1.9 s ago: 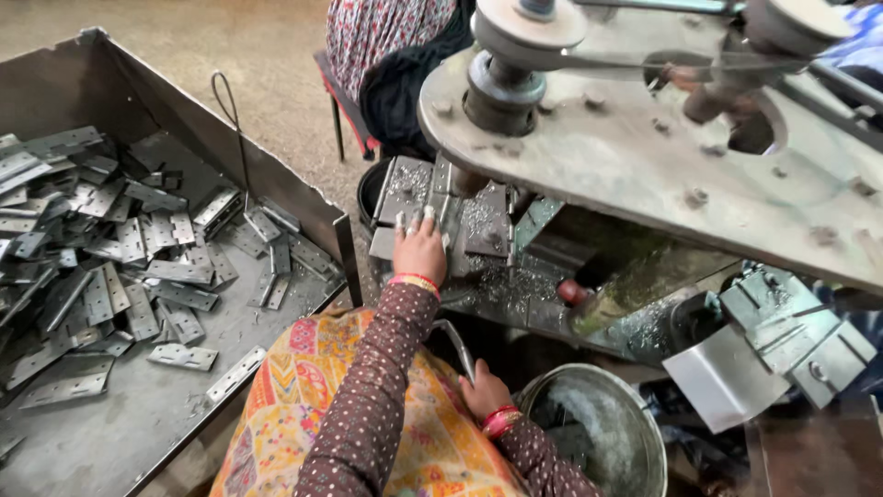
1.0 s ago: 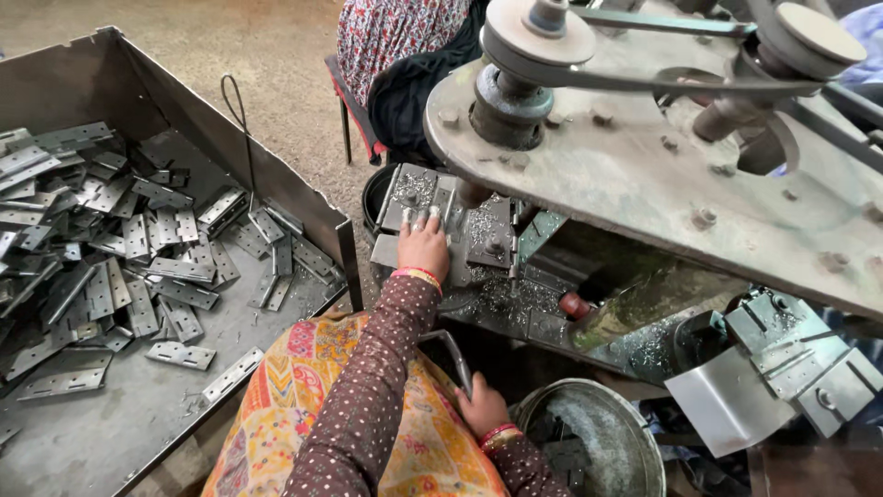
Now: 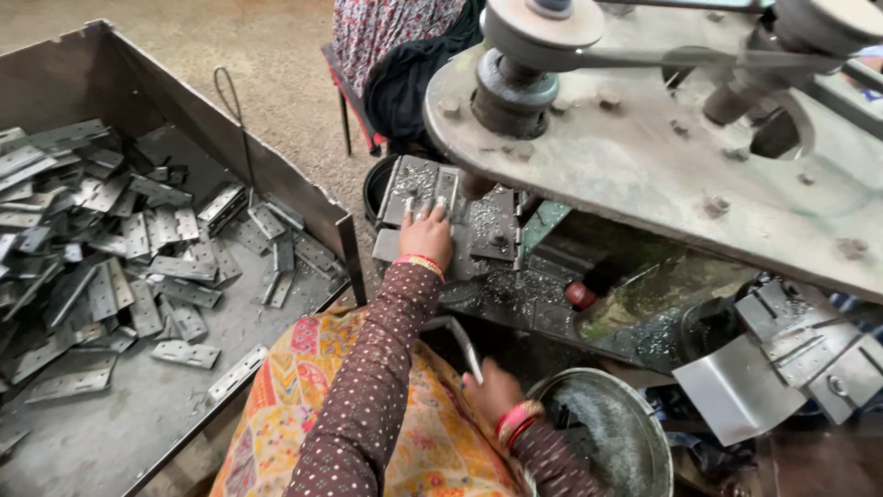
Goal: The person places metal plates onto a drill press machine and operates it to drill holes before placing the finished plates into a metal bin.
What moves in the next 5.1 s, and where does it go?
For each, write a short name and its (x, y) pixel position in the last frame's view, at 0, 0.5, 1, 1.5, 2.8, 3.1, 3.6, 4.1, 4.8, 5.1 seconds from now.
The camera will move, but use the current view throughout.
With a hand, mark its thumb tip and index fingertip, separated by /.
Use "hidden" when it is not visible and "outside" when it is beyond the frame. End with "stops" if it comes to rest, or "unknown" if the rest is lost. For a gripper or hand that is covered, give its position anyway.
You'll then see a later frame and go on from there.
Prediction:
steel hinge plate: (444, 196) (435, 226) (437, 230) (432, 257) (441, 216) (443, 205) (440, 204) (451, 198) stops
steel hinge plate: (237, 374) (237, 374) (237, 374) (237, 374) (237, 374) (237, 374) (237, 374) (242, 382) (242, 339) (400, 254)
left hand: (442, 231)/(447, 222) (437, 270)/(439, 261) (453, 254)/(449, 250) (448, 276)/(426, 248) (437, 249)/(442, 237) (440, 246)/(441, 239) (444, 244)/(444, 241) (240, 369)/(239, 352) (253, 348)/(245, 326) (423, 286)/(425, 269)

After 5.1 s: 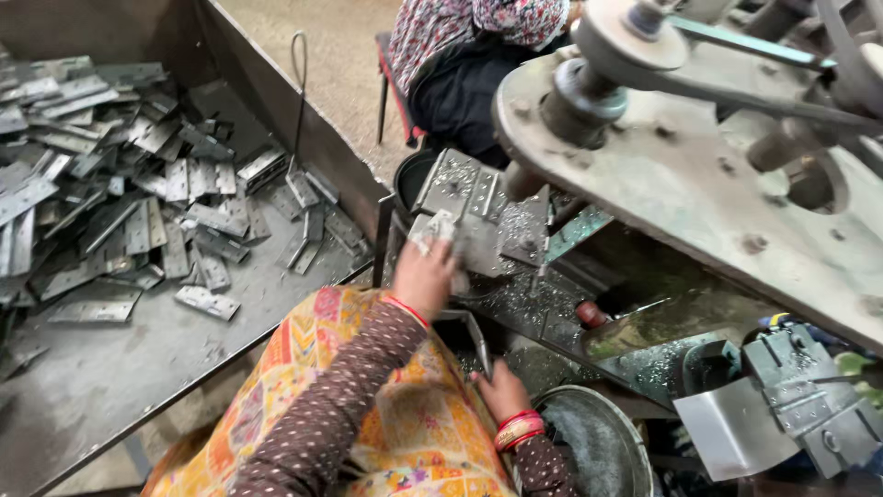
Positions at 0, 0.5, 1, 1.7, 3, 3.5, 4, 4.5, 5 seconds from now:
steel hinge plate: (436, 232) (470, 234) (471, 217) (477, 203) (489, 271) (465, 236) (473, 219) (478, 213) (482, 207)
left hand: (448, 269)/(452, 253) (471, 256)/(463, 241) (465, 247)/(462, 229) (470, 232)/(471, 223) (475, 289)/(480, 274) (468, 267)/(461, 238) (466, 248)/(465, 230) (469, 241)/(468, 230) (471, 238)/(471, 230)

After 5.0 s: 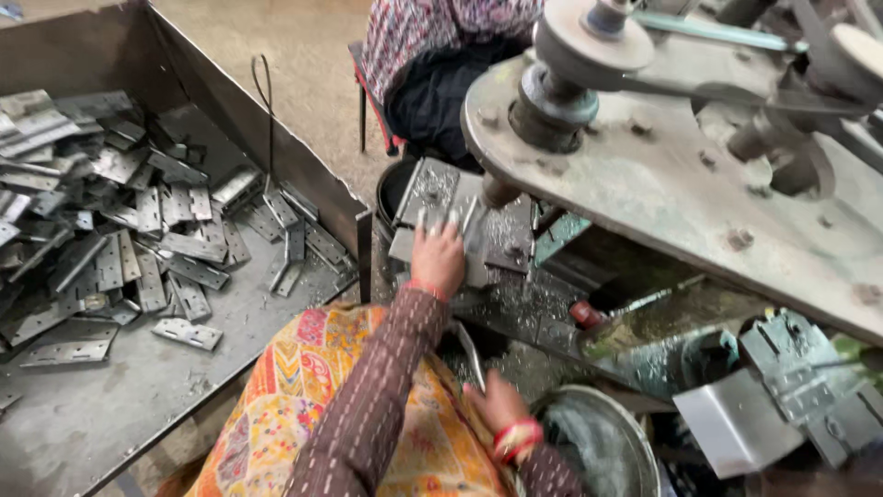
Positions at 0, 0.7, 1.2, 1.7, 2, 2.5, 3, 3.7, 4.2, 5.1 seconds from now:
bent metal drill press lever: (470, 353) (457, 365) (479, 346) (482, 346) (478, 349) (479, 349) (464, 350) (470, 351) (464, 362) (466, 352)
steel hinge plate: (188, 333) (188, 333) (188, 333) (202, 345) (202, 340) (206, 337) (304, 256) (426, 266) (454, 234) (448, 232)
left hand: (456, 250)/(456, 241) (458, 241)/(458, 234) (261, 282)/(262, 278) (187, 366)/(188, 359) (188, 349)/(189, 338) (189, 349)/(188, 331) (291, 291)/(296, 276) (446, 299)/(430, 267) (455, 258)/(451, 246) (450, 260)/(441, 245)

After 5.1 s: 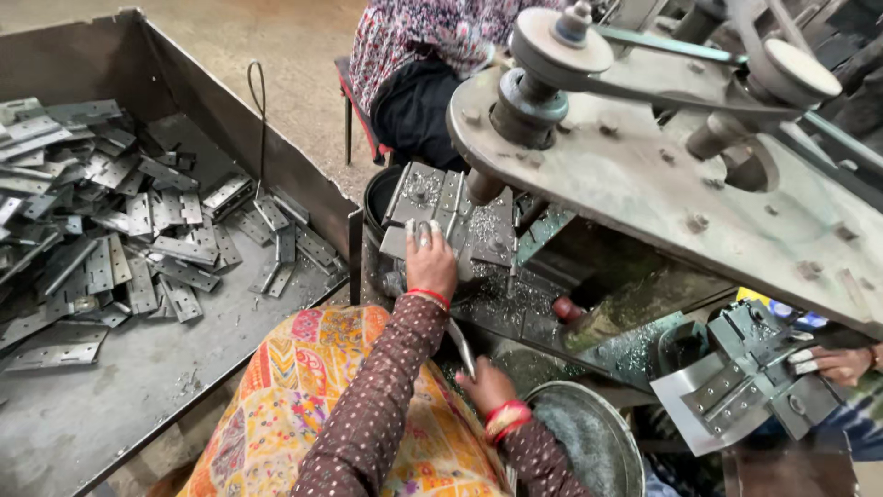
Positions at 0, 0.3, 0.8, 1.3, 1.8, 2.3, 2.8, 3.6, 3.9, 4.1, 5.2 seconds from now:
bent metal drill press lever: (461, 344) (456, 365) (452, 360) (453, 360) (456, 361) (466, 347) stops
steel hinge plate: (444, 225) (451, 211) (447, 204) (450, 201) (455, 197) (441, 247) (431, 246) (445, 230) (442, 226) (445, 225) (454, 208)
left hand: (446, 252)/(438, 238) (448, 250)/(443, 238) (450, 242)/(445, 230) (452, 236)/(448, 230) (454, 233)/(453, 225) (454, 289)/(451, 272) (467, 260)/(466, 248) (450, 254)/(445, 232) (449, 248)/(444, 232) (449, 254)/(445, 239) (452, 239)/(450, 229)
right hand: (459, 376)/(480, 374) (446, 384)/(462, 378) (450, 385)/(467, 373) (446, 385)/(464, 381) (450, 387)/(467, 381) (459, 374)/(478, 375) (462, 370)/(481, 370) (462, 376)/(482, 378) (460, 381)/(477, 376) (468, 371)/(488, 369) (464, 380)/(485, 378)

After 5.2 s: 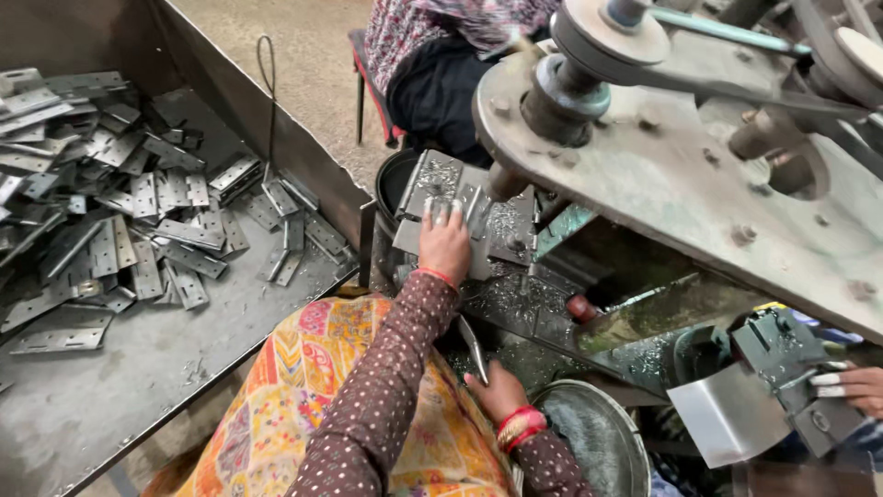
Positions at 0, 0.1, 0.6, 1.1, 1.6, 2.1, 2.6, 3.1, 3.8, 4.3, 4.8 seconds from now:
bent metal drill press lever: (472, 345) (467, 353) (473, 358) (483, 339) (497, 363) (472, 343) (471, 347) (472, 343) (464, 354) (468, 340) (469, 342)
steel hinge plate: hidden hidden hidden hidden (159, 236) (237, 268) (436, 248) (458, 230) (458, 221) (457, 220) (463, 207)
left hand: (461, 236)/(458, 225) (464, 230)/(462, 220) (469, 238)/(467, 227) (341, 240)/(334, 224) (189, 246)/(192, 250) (238, 283)/(230, 260) (448, 276)/(437, 252) (457, 254)/(454, 241) (457, 247)/(453, 232) stops

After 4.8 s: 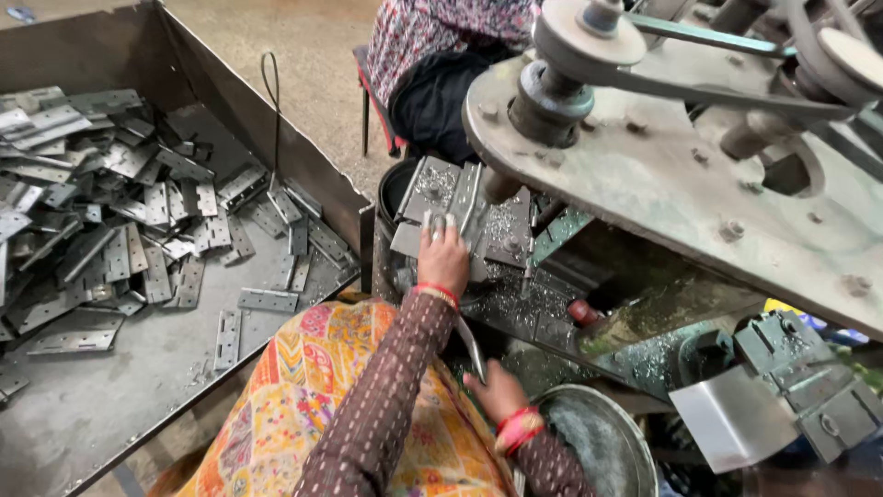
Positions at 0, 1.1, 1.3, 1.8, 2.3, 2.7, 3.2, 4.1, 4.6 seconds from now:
bent metal drill press lever: (470, 345) (473, 349) (466, 356) (457, 364) (469, 350) (469, 348) (470, 347) (469, 363) (463, 361)
steel hinge plate: (462, 211) (464, 204) (464, 196) (465, 201) (451, 252) (462, 227) (450, 251) (459, 233) (460, 220)
left hand: (458, 248)/(452, 237) (460, 241)/(460, 239) (462, 229)/(461, 223) (461, 235)/(461, 229) (457, 298)/(455, 273) (476, 255)/(473, 254) (470, 277)/(444, 253) (456, 265)/(454, 252) (459, 250)/(459, 242)
right hand: (467, 378)/(488, 375) (469, 383)/(488, 379) (464, 387)/(484, 373) (451, 391)/(468, 381) (462, 380)/(483, 381) (464, 378)/(482, 379) (464, 379)/(486, 380) (463, 389)/(479, 381) (459, 390)/(476, 382)

